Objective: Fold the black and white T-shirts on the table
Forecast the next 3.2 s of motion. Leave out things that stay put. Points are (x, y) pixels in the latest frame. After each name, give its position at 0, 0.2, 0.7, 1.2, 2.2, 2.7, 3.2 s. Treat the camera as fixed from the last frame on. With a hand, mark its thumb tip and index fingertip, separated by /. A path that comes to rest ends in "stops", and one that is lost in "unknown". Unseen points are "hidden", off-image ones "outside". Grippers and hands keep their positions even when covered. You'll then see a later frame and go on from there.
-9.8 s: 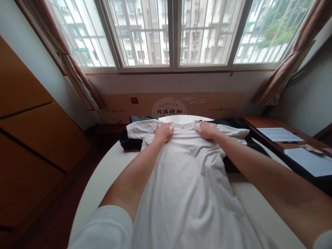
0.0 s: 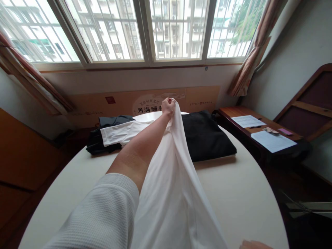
white T-shirt: (171, 176) (167, 175) (158, 175) (157, 176) (161, 176) (157, 175) (154, 177)
left hand: (173, 99)/(175, 101) (182, 104)/(180, 103) (167, 121)/(167, 121) (187, 123)/(186, 117) (184, 124)/(180, 118) (128, 128)/(118, 123) (118, 122)/(113, 128)

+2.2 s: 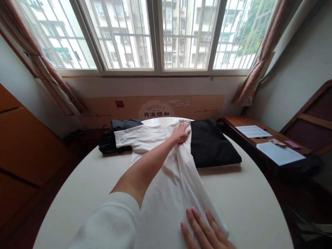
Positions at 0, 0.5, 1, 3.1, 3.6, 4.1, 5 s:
white T-shirt: (167, 178) (162, 178) (160, 180) (178, 176) (180, 173) (181, 171) (177, 169)
left hand: (190, 130)/(186, 124) (138, 131)/(129, 125) (130, 124)/(126, 130) unknown

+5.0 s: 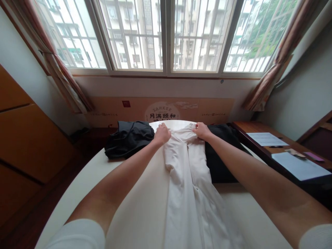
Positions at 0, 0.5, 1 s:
white T-shirt: (188, 178) (186, 183) (183, 191)
right hand: (193, 130)/(194, 131) (186, 162)/(183, 158) (173, 244)/(166, 200)

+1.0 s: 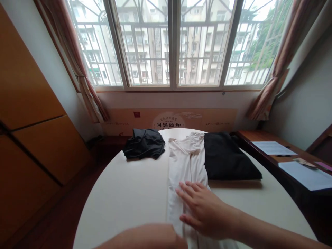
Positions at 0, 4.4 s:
right hand: (180, 216)/(174, 187) (183, 140)/(180, 138)

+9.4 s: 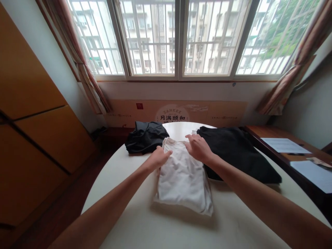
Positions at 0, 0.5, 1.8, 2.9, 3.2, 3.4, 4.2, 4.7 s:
white T-shirt: (182, 176) (181, 174) (185, 189) (185, 197) (183, 198) (184, 196) (181, 199) (181, 202)
left hand: (173, 153)/(167, 154) (167, 197)/(160, 182) (158, 231)/(159, 225) (206, 179)/(210, 166) (199, 165)/(201, 155) (195, 154)/(193, 144) (178, 152)/(177, 148) (163, 156)/(156, 157)
right hand: (187, 145)/(186, 139) (199, 212)/(198, 185) (215, 226)/(214, 227) outside/(146, 239) outside outside outside (201, 181)/(207, 189)

